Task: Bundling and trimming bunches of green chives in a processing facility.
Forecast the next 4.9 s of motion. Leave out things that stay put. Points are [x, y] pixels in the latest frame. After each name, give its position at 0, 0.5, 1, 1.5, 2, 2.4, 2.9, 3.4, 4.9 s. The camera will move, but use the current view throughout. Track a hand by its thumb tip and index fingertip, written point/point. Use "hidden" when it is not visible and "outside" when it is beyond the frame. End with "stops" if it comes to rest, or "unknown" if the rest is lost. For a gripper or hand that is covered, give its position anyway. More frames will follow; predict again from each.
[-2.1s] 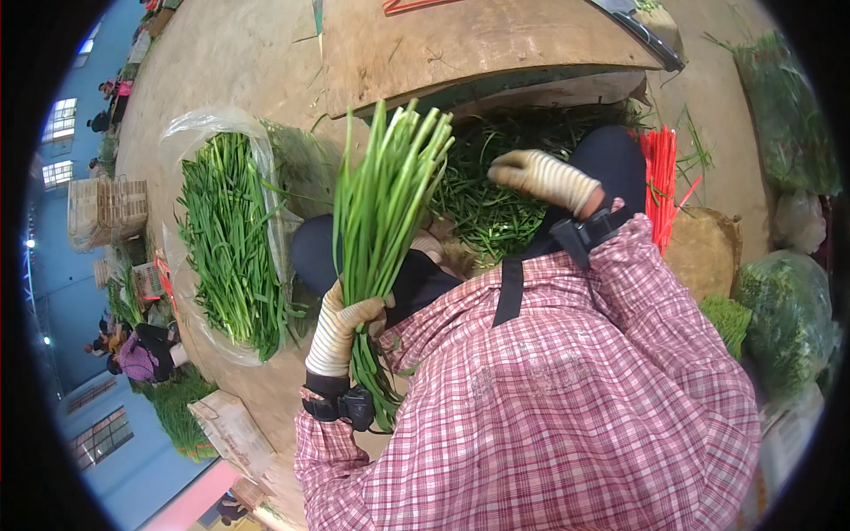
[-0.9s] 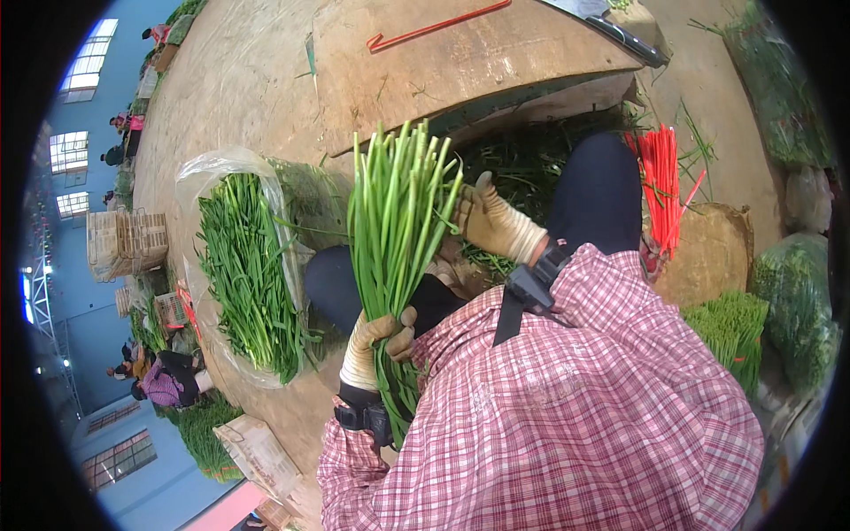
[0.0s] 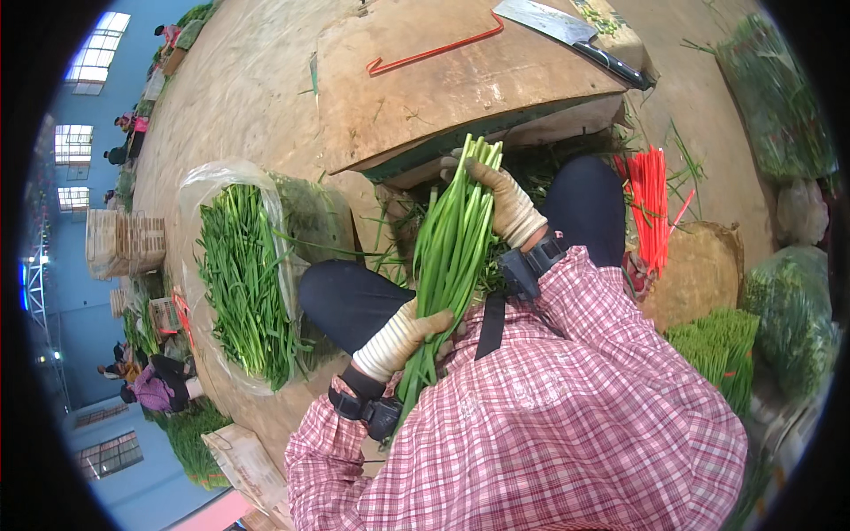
bunch of green chives: [446, 259] [449, 255] [460, 198] [462, 174] [431, 179] [390, 292] [308, 217] [331, 43] [341, 165]
left hand: [451, 318]/[462, 309] [442, 311]/[455, 297] [458, 197]/[428, 146] [436, 116]/[431, 115] [343, 166]/[433, 160] [368, 291]/[431, 277] [374, 264]/[375, 225] [373, 75]/[371, 55] [390, 175]/[398, 160]
right hand: [470, 161]/[454, 153] [495, 145]/[451, 135] [502, 86]/[493, 93] [465, 90]/[461, 82] [371, 115]/[373, 102] [416, 388]/[384, 392] [399, 251]/[392, 201] [333, 110]/[333, 61] [413, 122]/[410, 126]

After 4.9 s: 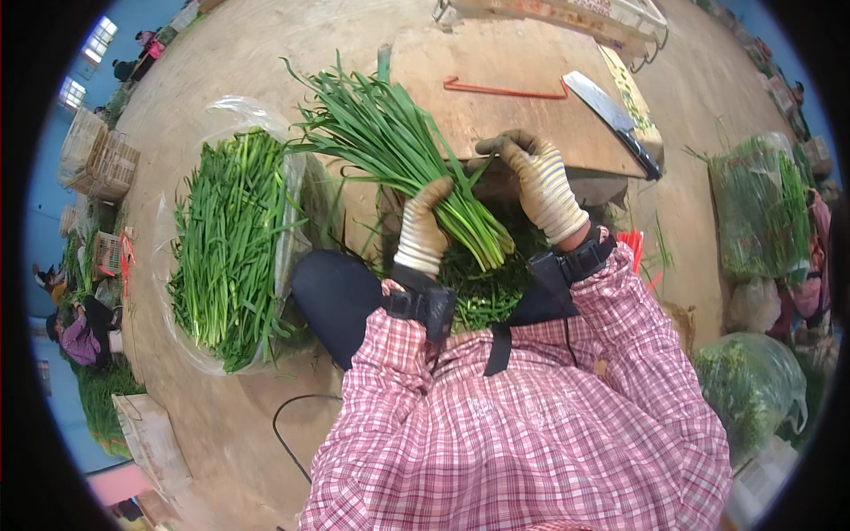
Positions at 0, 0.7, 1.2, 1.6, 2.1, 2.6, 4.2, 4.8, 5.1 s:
bunch of green chives: [398, 157] [401, 172] [404, 168] [403, 168] [412, 169] [343, 144] outside [474, 72] [471, 79]
red plastic tie strip: [506, 92] [506, 92] [506, 92] [506, 92] [506, 92] [506, 92] [506, 92] [513, 99] [507, 111]
left hand: [445, 184]/[453, 173] [427, 182]/[439, 166] [431, 178]/[444, 164] [438, 180]/[443, 167] [451, 181]/[456, 169] [375, 152]/[383, 135] [471, 30]/[473, 18] [458, 98]/[449, 94] [449, 110]/[437, 99]
right hand: [498, 144]/[489, 147] [513, 197]/[516, 180] [509, 229]/[513, 208] [513, 216]/[515, 206] [509, 211]/[508, 211] [513, 189]/[515, 179] [501, 17]/[513, 14] [477, 115]/[483, 114] [469, 116]/[481, 114]

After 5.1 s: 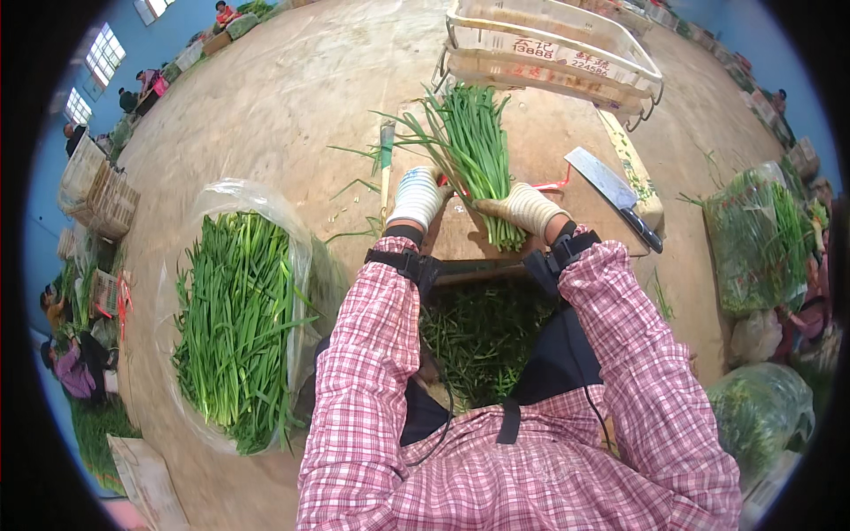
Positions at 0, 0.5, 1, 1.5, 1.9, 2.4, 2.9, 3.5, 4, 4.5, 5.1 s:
bunch of green chives: [478, 159] [485, 158] [470, 152] [475, 163] [477, 155] [504, 179] stops
bunch of green chives: hidden hidden hidden hidden hidden hidden hidden [266, 307] [275, 314] [257, 308] [251, 283]
red plastic tie strip: [513, 190] [555, 191] stops
left hand: [455, 191]/[443, 178] [522, 210]/[519, 185] [524, 214]/[520, 187] [534, 227]/[529, 201] [521, 220]/[518, 192] [443, 181]/[445, 160] [237, 322]/[236, 313] [263, 377]/[245, 369] [252, 375]/[235, 366] [252, 329]/[228, 321] [296, 314]/[249, 305]
right hand: [477, 202]/[488, 195] [516, 157]/[527, 162] [473, 113]/[482, 109] [505, 135]/[500, 126] [522, 19]/[518, 20] [531, 211]/[536, 208] [435, 225]/[429, 221] [272, 337]/[232, 322] [274, 331]/[255, 329] [264, 326]/[229, 311] [245, 304]/[222, 288]

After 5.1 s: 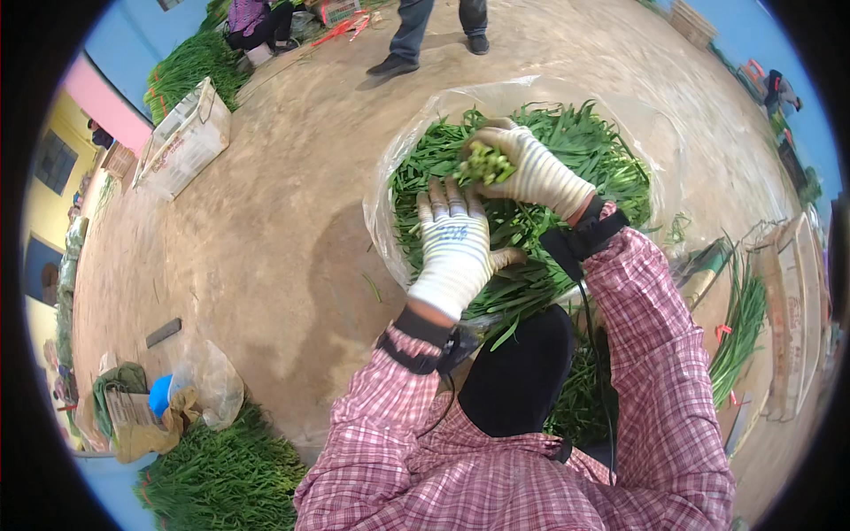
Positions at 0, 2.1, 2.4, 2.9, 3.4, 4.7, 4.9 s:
bunch of green chives: [498, 173] [659, 398] [670, 353] [778, 308] [758, 302] [616, 288] [610, 288]
left hand: [512, 253]/[465, 187] [654, 395]/[662, 406] [639, 379]/[644, 394] [750, 352]/[767, 302] [743, 286]/[749, 297] [635, 335]/[655, 270] [633, 332]/[652, 270]
right hand: [479, 189]/[466, 144] [609, 479]/[604, 471] [608, 468]/[602, 456] [769, 362]/[790, 309] [734, 336]/[750, 311] [625, 398]/[636, 385] [629, 395]/[640, 384]

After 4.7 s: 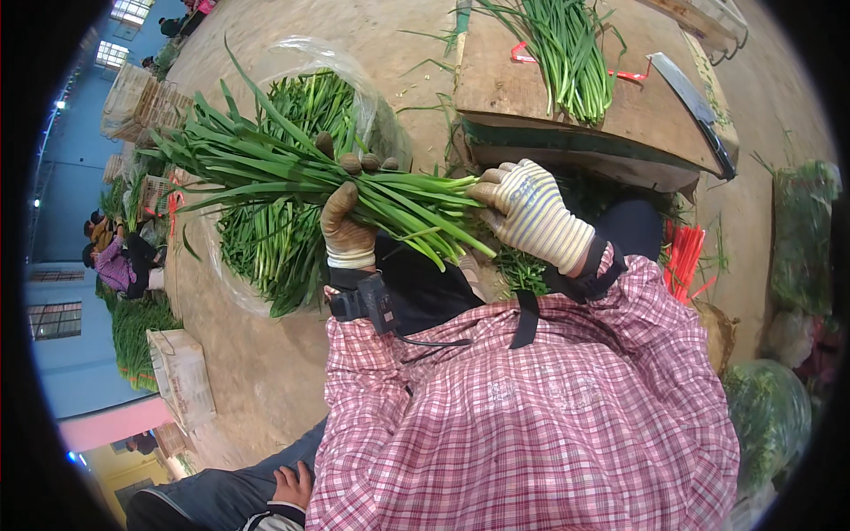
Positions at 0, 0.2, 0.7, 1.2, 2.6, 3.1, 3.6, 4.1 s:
bunch of green chives: [325, 179] [325, 183] [290, 200] [295, 187] [295, 171] [334, 128] [307, 129] [345, 113]
left hand: [350, 191]/[326, 135] [351, 189]/[328, 137] [288, 206]/[261, 159] [298, 191]/[274, 146] [310, 167]/[281, 132] [364, 124]/[369, 116] [342, 113]/[336, 112] [392, 99]/[384, 101]
right hand: [481, 214]/[476, 193] [484, 207]/[481, 188] [480, 210]/[478, 161] [449, 214]/[447, 202] [532, 149]/[531, 139] [537, 157]/[524, 134] [596, 200]/[595, 190] [466, 172]/[468, 159]

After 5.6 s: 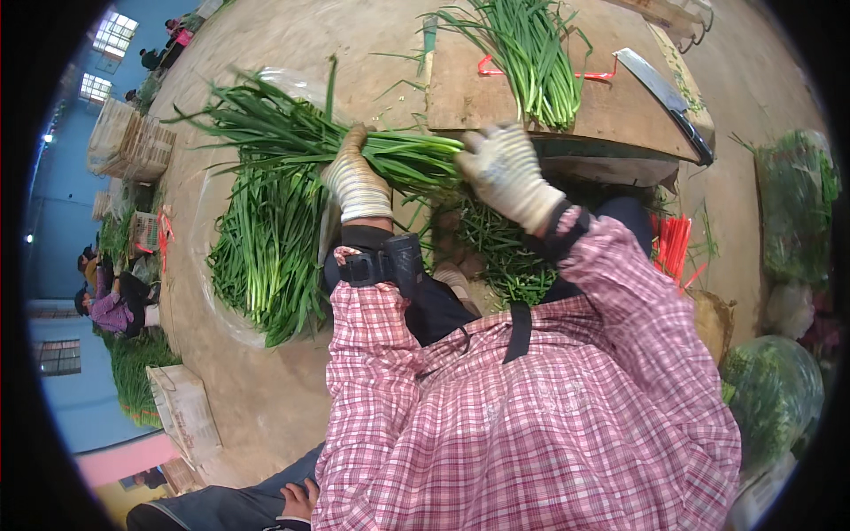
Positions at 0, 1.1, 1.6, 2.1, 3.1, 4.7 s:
bunch of green chives: [329, 143] [269, 165] [322, 137] [324, 144] [329, 163] [337, 161]
left hand: [366, 125]/[348, 133] [268, 141]/[279, 135] [309, 120]/[319, 115] [321, 118]/[337, 110] [305, 148]/[318, 142] [300, 145]/[320, 133]
right hand: [469, 163]/[467, 160] [546, 201]/[551, 195] [424, 172]/[424, 177] [449, 163]/[458, 139] [544, 178]/[544, 176] [476, 144]/[468, 142]

